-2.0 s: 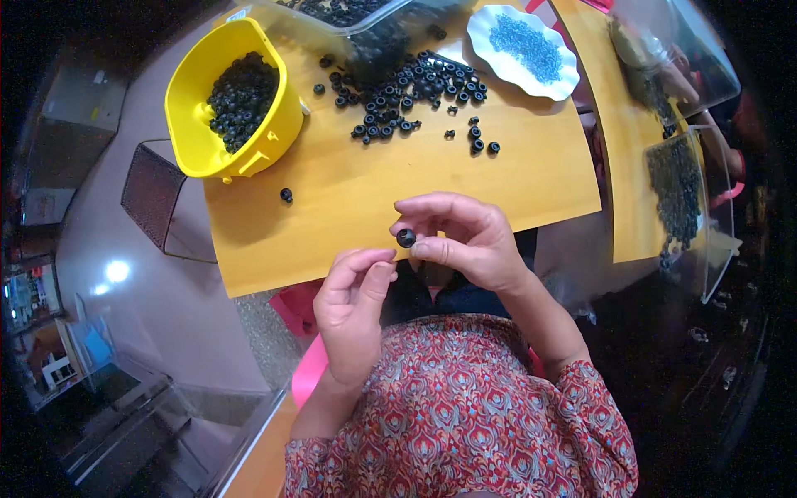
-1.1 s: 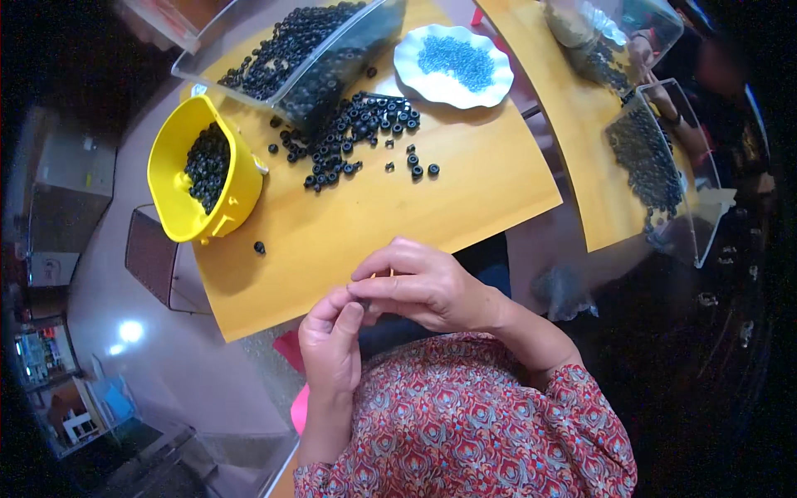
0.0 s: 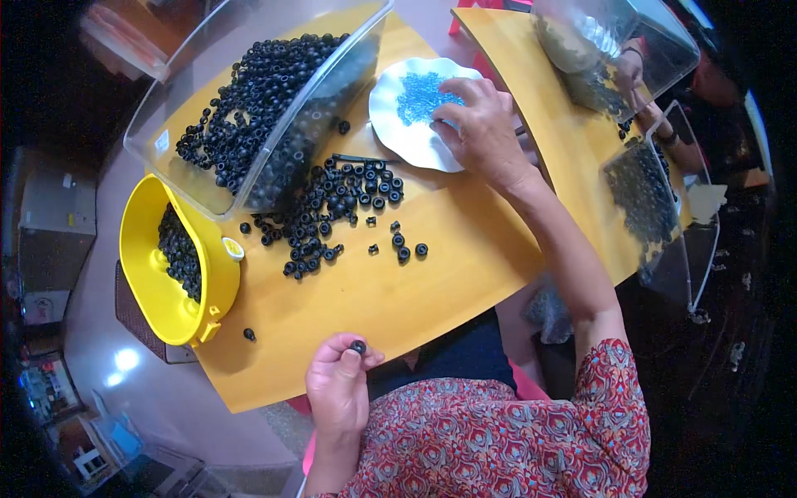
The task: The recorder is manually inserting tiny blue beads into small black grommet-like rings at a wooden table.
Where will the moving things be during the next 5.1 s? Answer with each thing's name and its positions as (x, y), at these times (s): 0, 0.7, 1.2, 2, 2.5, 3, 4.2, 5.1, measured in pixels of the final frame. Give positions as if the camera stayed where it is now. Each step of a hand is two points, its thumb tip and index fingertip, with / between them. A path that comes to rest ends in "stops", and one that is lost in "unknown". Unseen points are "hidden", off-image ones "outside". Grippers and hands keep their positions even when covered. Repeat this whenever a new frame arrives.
black round grommet ring: (357, 347) (359, 338) (373, 341) (362, 326) (354, 315) (369, 338) hidden hidden
tiny translucent blue bead: hidden hidden hidden hidden hidden (396, 320) (376, 325) (390, 328)
left hand: (352, 353)/(355, 339) (353, 345)/(355, 332) (368, 349)/(366, 334) (362, 331)/(368, 315) (379, 304)/(376, 286) (405, 328)/(399, 313) (364, 332)/(383, 327) (364, 340)/(376, 319)
right hand: (442, 126)/(440, 119) (439, 130)/(438, 126) (439, 137)/(439, 131) (438, 133)/(438, 130) (422, 273)/(411, 256) (432, 336)/(412, 322) (454, 131)/(455, 118) (405, 331)/(396, 322)

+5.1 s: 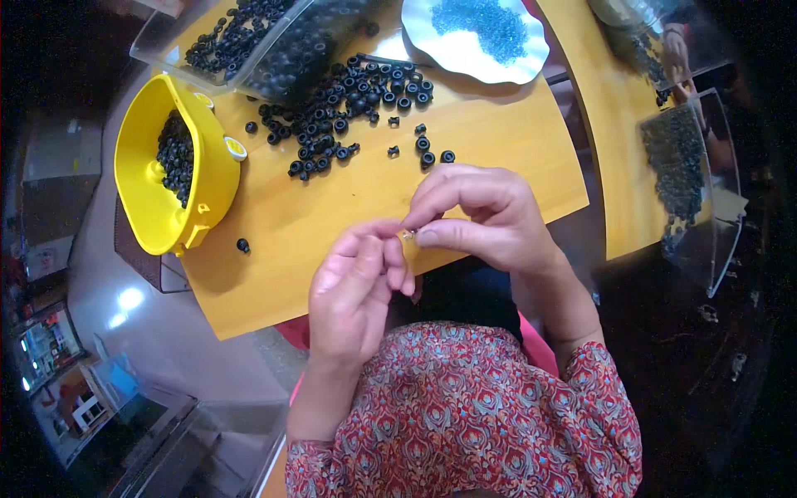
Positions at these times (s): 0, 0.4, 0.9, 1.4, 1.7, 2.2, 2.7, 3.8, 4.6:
black round grommet ring: hidden (346, 274) (369, 285) (376, 281) (378, 284) (382, 281) (381, 276) (385, 278) (390, 283)
tiny translucent blue bead: (408, 234) (401, 259) (381, 285) (385, 281) (390, 281) (393, 279) (396, 275) (390, 277) hidden
left hand: (375, 247)/(392, 226) (359, 273)/(349, 236) (366, 301)/(367, 261) (376, 288)/(377, 255) (376, 299)/(376, 263) (388, 298)/(378, 259) (390, 290)/(380, 256) (369, 279)/(388, 263) (368, 278)/(396, 269)
right hand: (425, 240)/(416, 227) (415, 265)/(405, 249) (403, 294)/(390, 283) (399, 287)/(391, 272) (403, 287)/(396, 269) (406, 285)/(402, 270) (409, 282)/(405, 269) (404, 285)/(397, 267) (403, 295)/(388, 267)

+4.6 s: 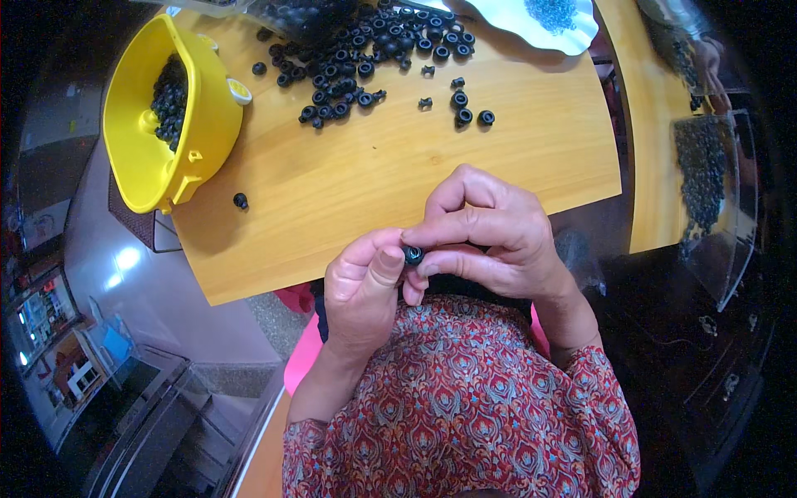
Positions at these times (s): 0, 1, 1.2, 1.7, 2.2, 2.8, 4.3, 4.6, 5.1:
black round grommet ring: (412, 254) (405, 259) (401, 251) (353, 232) (351, 225) (344, 226) (323, 222) (326, 227) (329, 231)
small black plastic insert: hidden hidden hidden hidden hidden (380, 103) (337, 180) (353, 191) (365, 197)
left hand: (387, 245)/(418, 238) (383, 259)/(414, 238) (378, 253)/(403, 230) (331, 233)/(365, 228) (329, 223)/(362, 222) (322, 224)/(353, 220) (302, 229)/(328, 212) (304, 231)/(330, 214) (305, 236)/(333, 218)
right hand: (427, 269)/(413, 234) (417, 272)/(411, 243) (412, 264)/(403, 237) (389, 103)/(392, 93) (369, 104)/(371, 93) (390, 106)/(387, 93) (347, 193)/(350, 177) (363, 196)/(350, 164) (377, 199)/(358, 171)

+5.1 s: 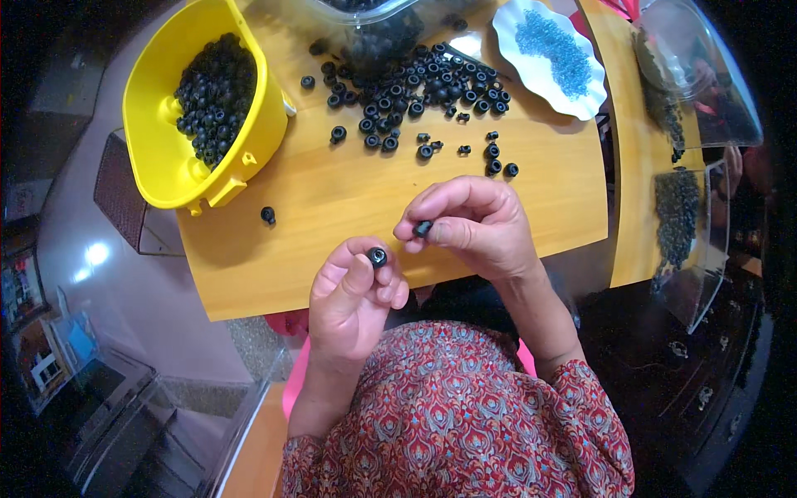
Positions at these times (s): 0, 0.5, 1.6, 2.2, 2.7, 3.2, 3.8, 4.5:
black round grommet ring: (376, 256) (377, 259) (415, 288) (417, 295) (443, 315) (429, 302) (428, 297) (431, 307)
small black plastic insert: (422, 229) (430, 248) (434, 292) (426, 300) (453, 318) (441, 305) stops
left hand: (353, 259)/(379, 245) (353, 262)/(382, 250) (401, 290)/(412, 274) (412, 295)/(417, 281) (437, 321)/(440, 301) (421, 304)/(427, 286) (416, 295)/(425, 284) (419, 305)/(425, 292)
right hand: (433, 233)/(417, 205) (439, 265)/(436, 242) (433, 311)/(436, 283) (430, 327)/(431, 298) (459, 334)/(439, 295) (450, 322)/(441, 292) (448, 317)/(450, 288) (447, 329)/(417, 282)

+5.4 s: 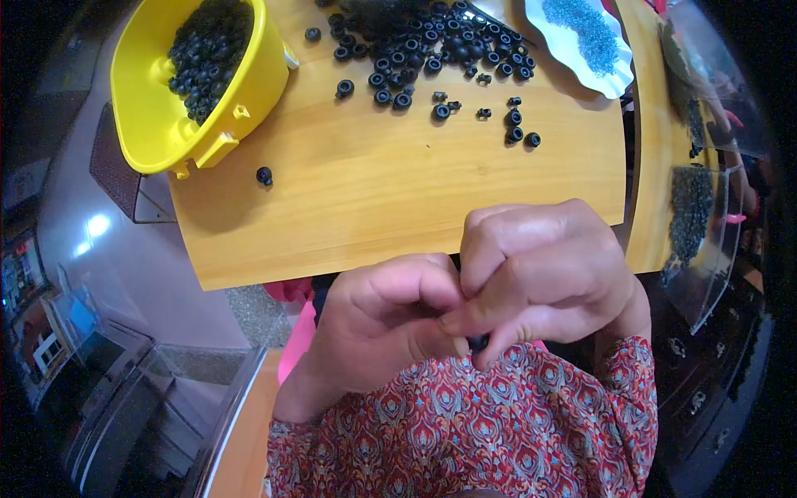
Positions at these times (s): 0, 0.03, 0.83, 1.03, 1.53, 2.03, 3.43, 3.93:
black round grommet ring: (476, 341) (479, 346) (469, 280) (454, 277) (469, 317) (447, 281) (460, 303) (452, 301)
small black plastic insert: hidden hidden hidden (467, 284) (475, 323) hidden (473, 308) (465, 306)
left hand: (468, 345)/(465, 320) (471, 351)/(465, 326) (449, 268)/(454, 258) (433, 267)/(450, 260) (443, 298)/(462, 294) (424, 274)/(451, 271) (460, 312)/(458, 288) (446, 316)/(451, 286)
right hand: (481, 368)/(466, 321) (484, 373)/(471, 329) (481, 325)/(458, 257) (473, 322)/(449, 259) (472, 347)/(472, 299) (451, 303)/(451, 265) (480, 311)/(487, 303) (472, 310)/(487, 294)

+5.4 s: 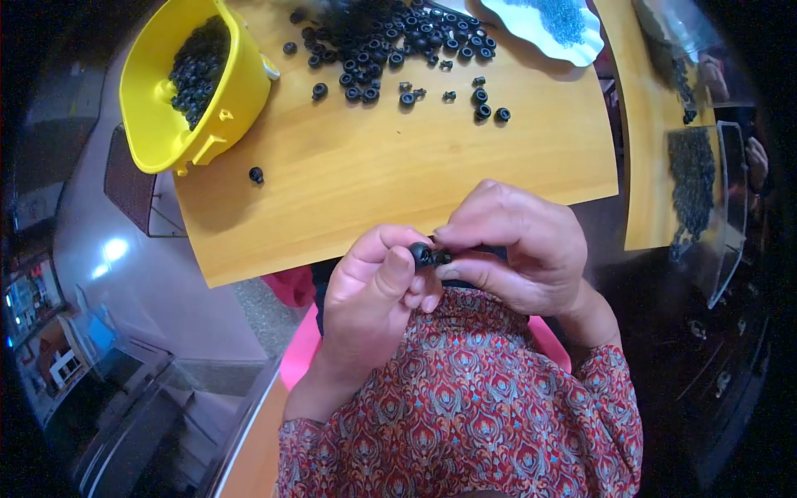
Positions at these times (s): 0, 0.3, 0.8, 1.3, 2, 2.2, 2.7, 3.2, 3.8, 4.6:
black round grommet ring: (420, 255) (422, 256) (421, 256) (427, 261) (419, 258) (417, 254) (416, 248) (408, 240) (410, 232) (426, 257)
small black plastic insert: (442, 258) (439, 258) hidden hidden (430, 265) (429, 257) (429, 250) (424, 241) (425, 234) (437, 261)
left hand: (392, 248)/(424, 242) (395, 245)/(429, 243) (405, 252)/(421, 241) (424, 265)/(427, 247) (406, 254)/(419, 245) (390, 245)/(421, 241) (389, 239)/(422, 236) (376, 231)/(414, 228) (382, 226)/(413, 222) (418, 258)/(421, 258)
right hand: (450, 271)/(440, 238) (449, 270)/(450, 252) (449, 272)/(447, 264) (455, 279)/(456, 259) (448, 272)/(453, 254) (447, 263)/(449, 246) (449, 256)/(449, 240) (440, 251)/(443, 236) (444, 242)/(442, 226) (446, 268)/(433, 238)

